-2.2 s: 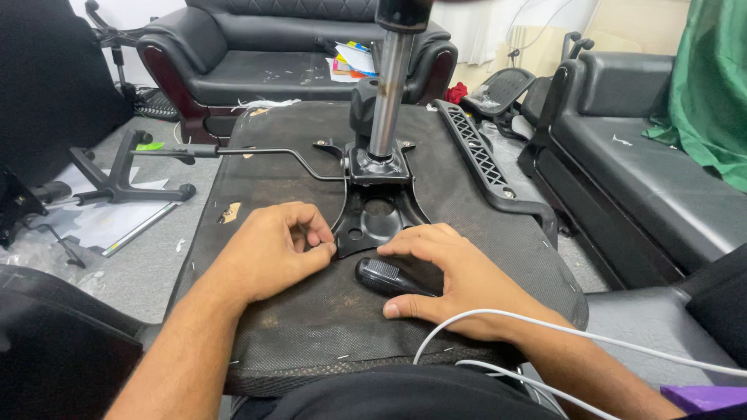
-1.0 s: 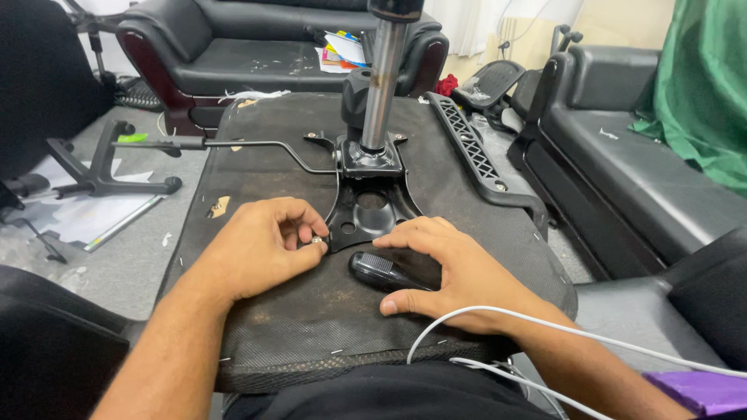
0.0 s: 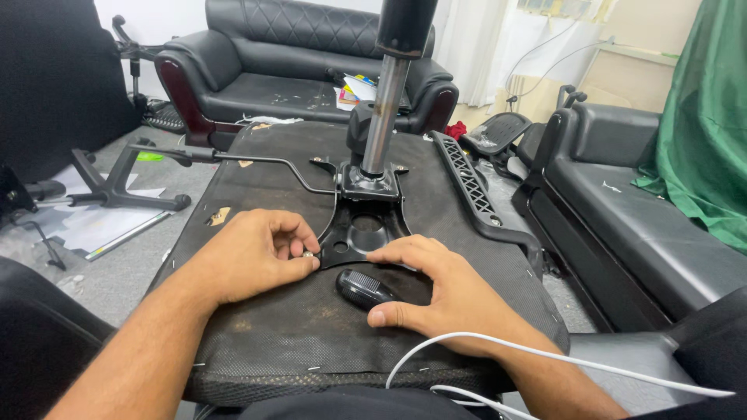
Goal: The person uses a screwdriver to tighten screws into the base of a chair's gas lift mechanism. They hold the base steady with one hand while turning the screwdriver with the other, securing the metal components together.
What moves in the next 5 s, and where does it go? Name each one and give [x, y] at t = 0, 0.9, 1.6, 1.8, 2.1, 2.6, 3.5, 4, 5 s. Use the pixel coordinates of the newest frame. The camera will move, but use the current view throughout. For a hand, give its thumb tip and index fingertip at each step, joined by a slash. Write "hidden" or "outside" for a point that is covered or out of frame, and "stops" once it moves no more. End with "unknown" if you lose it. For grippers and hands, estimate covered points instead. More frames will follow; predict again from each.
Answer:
left hand: [316, 268]/[308, 260] [316, 261]/[284, 253] [323, 263]/[299, 248] [319, 258]/[314, 253] [324, 262]/[304, 248] [319, 259]/[314, 246] [326, 255]/[297, 257] [310, 256]/[311, 255] [310, 253]/[312, 251]

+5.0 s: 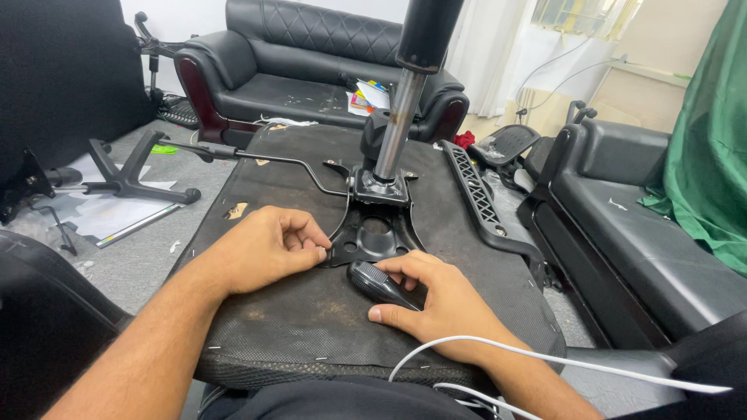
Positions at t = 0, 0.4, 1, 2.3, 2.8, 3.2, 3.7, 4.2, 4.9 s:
black-handled screwdriver: [383, 288] [381, 287] [379, 282] [380, 282] [379, 283] [380, 283] [432, 235] [455, 205] [494, 112]
left hand: [323, 256]/[324, 254] [329, 261]/[314, 255] [333, 261]/[333, 255] [327, 258]/[332, 253] [328, 234]/[326, 240] [311, 225]/[323, 230] [320, 178]/[328, 178] [350, 154]/[356, 151] [368, 171]/[369, 165]
right hand: [369, 320]/[374, 273] [370, 317]/[375, 273] [369, 312]/[374, 266] [369, 312]/[372, 268] [367, 312]/[372, 267] [369, 312]/[372, 268] [420, 223]/[412, 230] [437, 180]/[436, 185] [472, 119]/[501, 83]

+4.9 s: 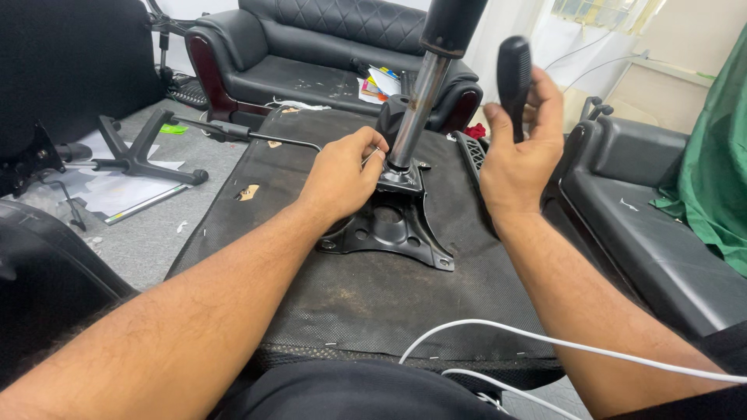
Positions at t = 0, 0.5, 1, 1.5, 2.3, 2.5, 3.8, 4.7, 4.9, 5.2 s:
black-handled screwdriver: [515, 99] [526, 130] [529, 148] [518, 140] [501, 158] [501, 158] [493, 164] [509, 116] [507, 94] [495, 81]
left hand: [380, 155]/[381, 149] [379, 157]/[381, 151] [380, 156]/[381, 151] [384, 147]/[382, 144] [384, 149]/[382, 147] [384, 149]/[382, 147] [385, 152]/[382, 148] [392, 125]/[391, 123] [385, 119]/[380, 117] [369, 122]/[368, 117]
right hand: [492, 105]/[525, 68] [507, 122]/[552, 108] [519, 140]/[577, 131] [505, 135]/[568, 122] [490, 152]/[516, 141] [489, 154]/[512, 144] [479, 158]/[493, 149] [495, 106]/[515, 103] [494, 87]/[518, 77] [479, 73]/[504, 72]

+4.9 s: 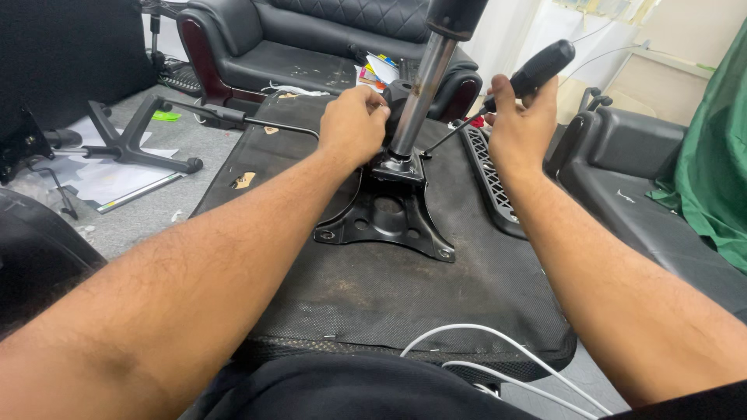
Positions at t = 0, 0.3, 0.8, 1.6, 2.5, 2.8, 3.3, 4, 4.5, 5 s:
black-handled screwdriver: [511, 87] [499, 73] [498, 66] [484, 60] [484, 62] [491, 62] [470, 57] [479, 59] [474, 61] [469, 60]
left hand: [385, 111]/[380, 109] [368, 114]/[367, 109] [371, 123]/[369, 116] [368, 132]/[366, 125] [367, 135]/[365, 128] stops
right hand: [497, 80]/[523, 70] [483, 65]/[509, 64] [478, 56]/[504, 61] [478, 58]/outside [476, 51]/outside [492, 56]/outside [469, 34]/outside [484, 31]/outside [490, 32]/outside [473, 24]/outside

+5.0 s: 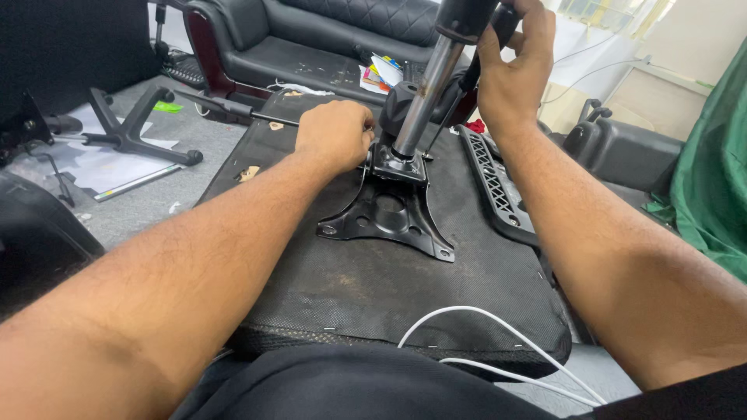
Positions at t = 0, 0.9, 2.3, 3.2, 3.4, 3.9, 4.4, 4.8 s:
black-handled screwdriver: [476, 65] [476, 59] [462, 78] [473, 69] [477, 67] [479, 64] [475, 68] [476, 73]
right hand: [483, 31]/[504, 2] [491, 19]/outside [475, 34]/[488, 27] [490, 29]/[503, 2] [497, 30]/[502, 12] [492, 26]/outside [491, 33]/outside [493, 25]/[502, 7]

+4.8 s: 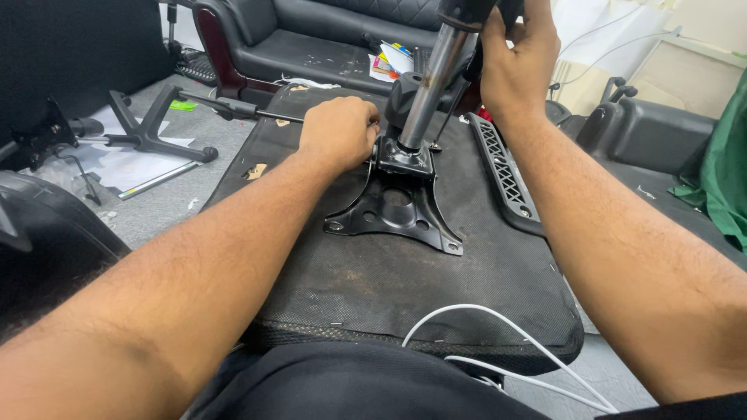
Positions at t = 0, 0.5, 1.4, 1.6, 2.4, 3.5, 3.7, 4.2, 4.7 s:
black-handled screwdriver: [476, 61] [479, 60] [489, 53] [484, 57] [482, 59] [448, 136] [451, 131] [449, 123] [444, 119]
right hand: [492, 9]/outside [502, 11]/outside [493, 5]/outside [493, 10]/outside [491, 17]/[510, 7] [434, 149]/[449, 144] [438, 147]/[449, 135] [431, 143]/[446, 133] [434, 143]/[441, 120]

